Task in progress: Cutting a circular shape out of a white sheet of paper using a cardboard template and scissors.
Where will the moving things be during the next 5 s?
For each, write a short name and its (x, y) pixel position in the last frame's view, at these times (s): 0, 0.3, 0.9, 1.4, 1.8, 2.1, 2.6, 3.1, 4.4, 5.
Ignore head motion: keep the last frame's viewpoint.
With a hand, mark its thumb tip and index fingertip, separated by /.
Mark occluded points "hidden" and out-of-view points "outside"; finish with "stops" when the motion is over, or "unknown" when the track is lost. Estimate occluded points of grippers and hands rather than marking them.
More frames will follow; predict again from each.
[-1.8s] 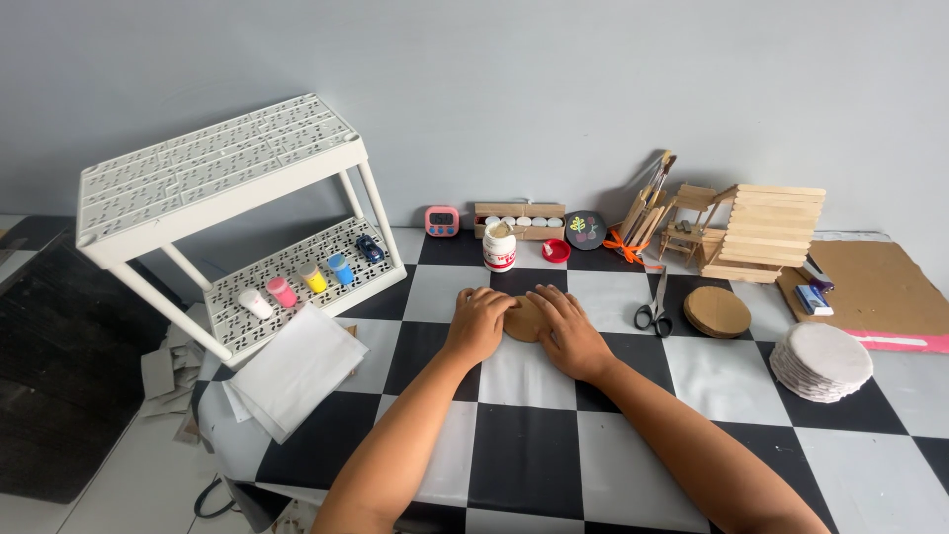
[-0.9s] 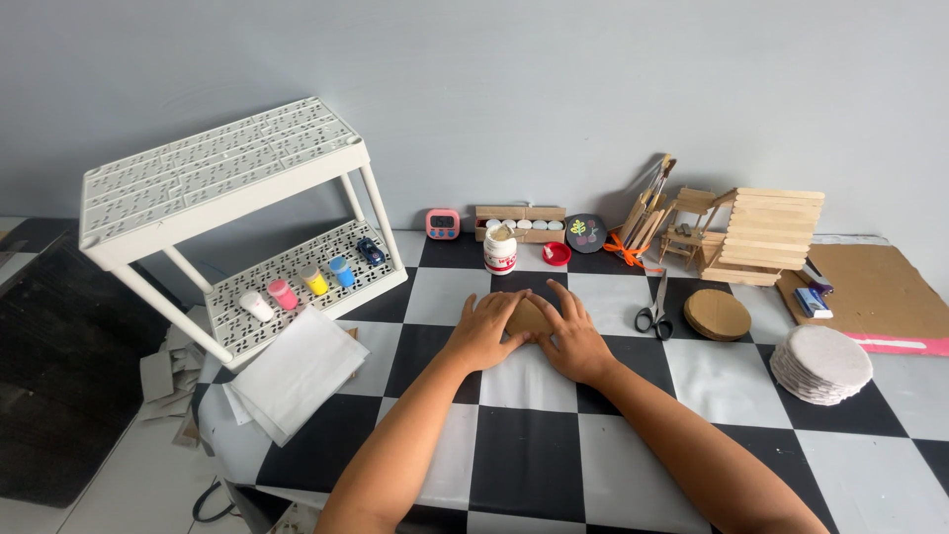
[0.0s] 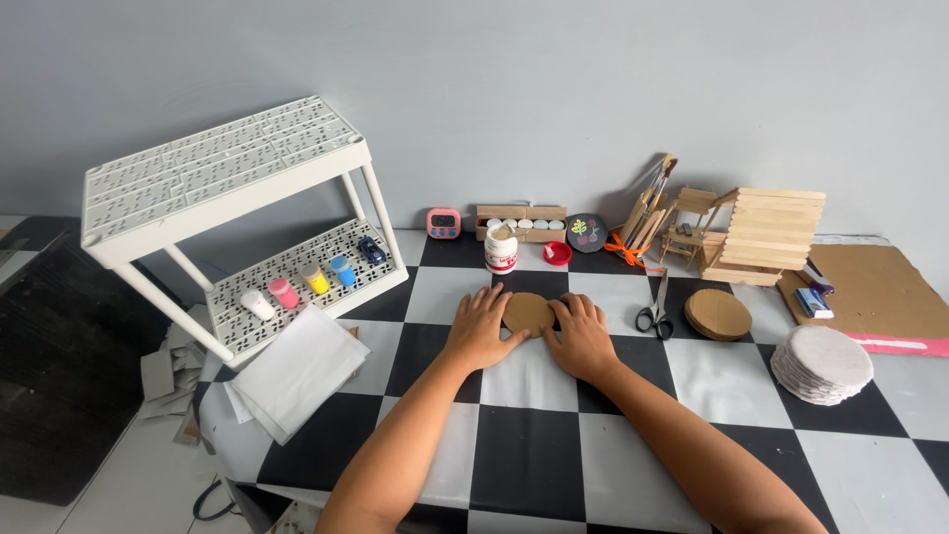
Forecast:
left hand: (529, 332)/(510, 294) (523, 333)/(516, 275) (519, 333)/(522, 280) (519, 332)/(522, 279) (518, 332)/(514, 271) (521, 331)/(522, 279) (521, 331)/(521, 277) (520, 332)/(522, 279) (521, 328)/(522, 313) (498, 312)/(509, 314)
right hand: (542, 326)/(549, 303) (548, 326)/(553, 276) (554, 319)/(561, 267) (553, 320)/(544, 281) (555, 320)/(546, 278) (554, 321)/(544, 282) (555, 321)/(545, 278) (554, 322)/(543, 282) (550, 327)/(539, 306) (542, 332)/(526, 313)

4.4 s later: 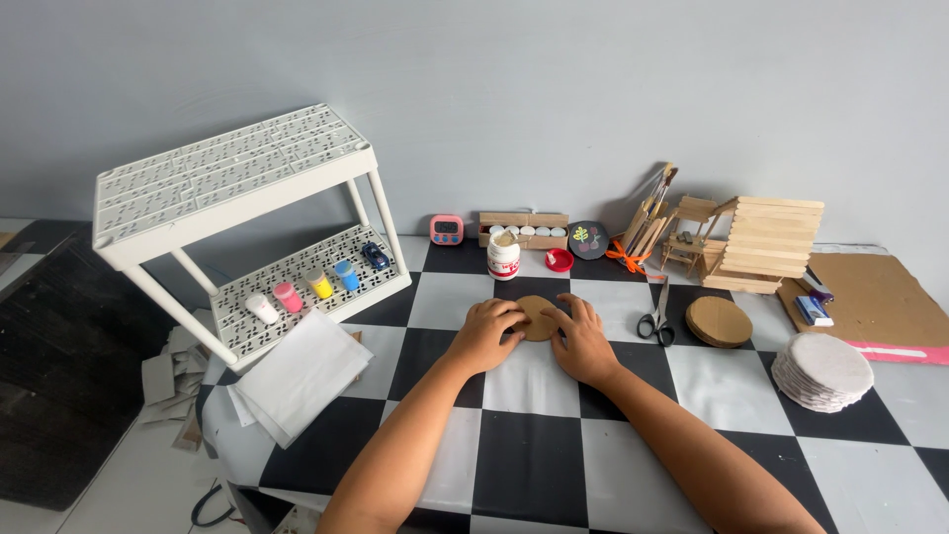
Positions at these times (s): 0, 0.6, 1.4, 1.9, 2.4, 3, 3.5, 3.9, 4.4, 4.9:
left hand: (525, 334)/(526, 319) (503, 319)/(513, 320) (454, 310)/(444, 328) (446, 295)/(448, 305) (461, 313)/(465, 305) (460, 308)/(468, 307) (458, 304)/(450, 322) (384, 309)/(388, 294) (241, 378)/(222, 374) (248, 376)/(242, 375)
right hand: (554, 333)/(543, 312) (546, 338)/(530, 319) (477, 350)/(463, 347) (491, 338)/(476, 337) (488, 342)/(481, 341) (489, 340)/(482, 341) (490, 339)/(483, 340) (459, 342)/(451, 344) (339, 348)/(354, 343) (342, 341)/(354, 350)

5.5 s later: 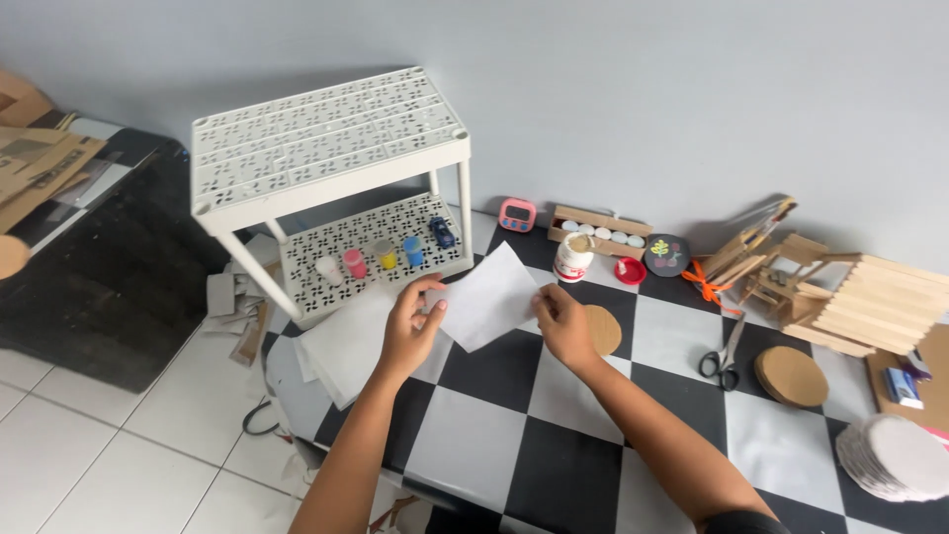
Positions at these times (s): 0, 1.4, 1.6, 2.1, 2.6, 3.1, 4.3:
brown cardboard circle template: (598, 331) (598, 331) (598, 331) (603, 320) (632, 337) (646, 354) (635, 345)
white sheet of paper: (486, 298) (616, 347) (625, 348) (682, 342) (644, 345) (652, 356) (643, 345)
left hand: (443, 301)/(440, 290) (594, 302)/(583, 308) (601, 312)/(598, 296) (612, 317)/(606, 297) (634, 339)/(628, 347) (624, 309)/(614, 284) (657, 347)/(652, 327)
right hand: (539, 300)/(533, 300) (667, 354)/(685, 346) (674, 360)/(686, 360) (741, 345)/(759, 326) (683, 350)/(687, 324) (682, 354)/(721, 309) (666, 349)/(666, 336)

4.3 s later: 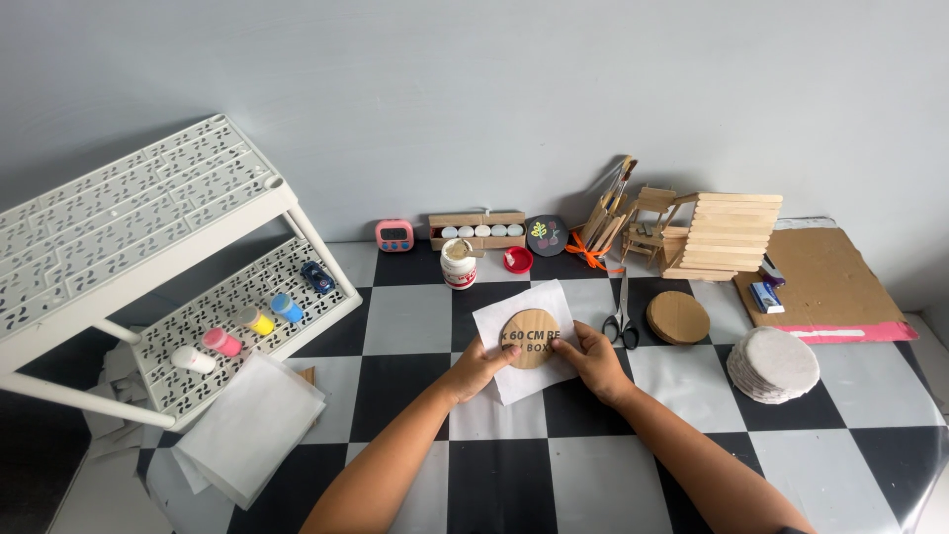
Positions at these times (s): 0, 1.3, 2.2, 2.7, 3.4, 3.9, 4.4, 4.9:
brown cardboard circle template: (529, 338) (490, 309) (506, 322) (543, 333) (501, 325) (495, 328) stops
white sheet of paper: (529, 341) (491, 310) (498, 323) (526, 349) (497, 324) (496, 330) stops
black-handled scissors: (621, 319) (596, 325) (592, 317) (573, 347) (571, 328) (554, 345) stops
left hand: (530, 348)/(525, 326) (487, 314)/(477, 299) (504, 326)/(490, 311) (499, 322)/(513, 342) (510, 320)/(487, 311) stops
right hand: (547, 340)/(547, 326) (620, 355)/(609, 336) (567, 342)/(570, 318) (574, 342)/(579, 325) (566, 352)/(564, 325) (563, 359)/(547, 356) (562, 364)/(547, 350) (559, 366)/(547, 350)

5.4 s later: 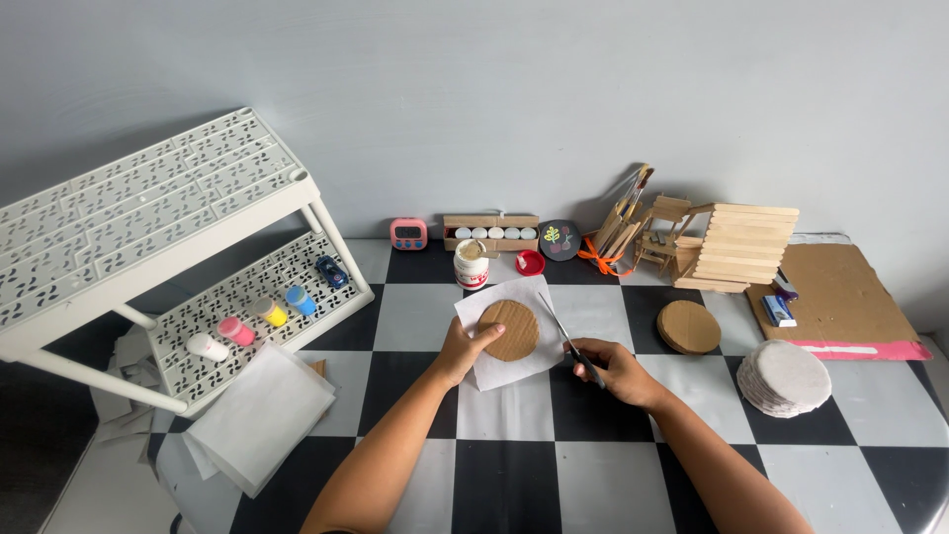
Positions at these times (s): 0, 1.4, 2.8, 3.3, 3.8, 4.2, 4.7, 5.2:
brown cardboard circle template: (507, 331) (509, 343) (508, 350) (508, 366) (506, 373) (504, 376) (531, 380) (558, 340)
white sheet of paper: (510, 332) (513, 344) (511, 350) (505, 366) (503, 372) (499, 374) (524, 386) (546, 335)
black-handled scissors: (571, 343) (570, 349) (572, 352) (572, 357) (572, 361) (573, 362) (573, 348) (609, 318)
left hand: (523, 322)/(498, 307) (519, 340)/(512, 315) (513, 350)/(512, 332) (513, 367)/(513, 344) (519, 376)/(509, 352) (513, 379)/(506, 354) (532, 378)/(531, 363) (490, 337)/(542, 329)
right hand: (570, 367)/(561, 347) (572, 369)/(561, 362) (575, 371)/(563, 357) (576, 380)/(566, 367) (576, 382)/(562, 368) (586, 384)/(571, 368) (551, 380)/(557, 350) (574, 348)/(586, 331)

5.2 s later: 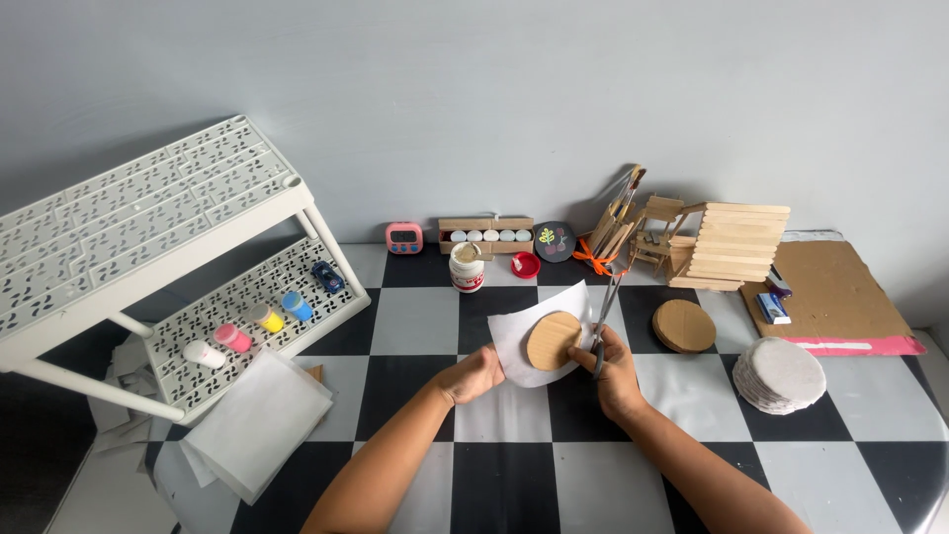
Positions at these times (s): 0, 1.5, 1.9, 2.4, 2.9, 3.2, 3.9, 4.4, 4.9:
brown cardboard circle template: (553, 341) (509, 317) (516, 324) (516, 326) (513, 322) (513, 323) (505, 322) (511, 336) (509, 334)
white sheet of paper: (541, 337) (505, 318) (512, 324) (512, 326) (507, 322) (508, 323) (502, 322) (509, 333) (509, 333)
black-handled scissors: (603, 319) (572, 341) stops
left hand: (485, 340)/(537, 331) (518, 323)/(497, 310) (519, 330)/(503, 314) (517, 332)/(504, 317) (513, 330)/(502, 313) (515, 331)/(502, 314) (504, 329)/(494, 311) (509, 341)/(502, 323) (506, 339)/(501, 324)
right hand: (570, 349)/(581, 332) (565, 363)/(559, 363) (565, 361)/(559, 361) (565, 362)/(562, 361) (562, 365)/(559, 362) (560, 365)/(558, 363) (566, 370)/(565, 364) stops

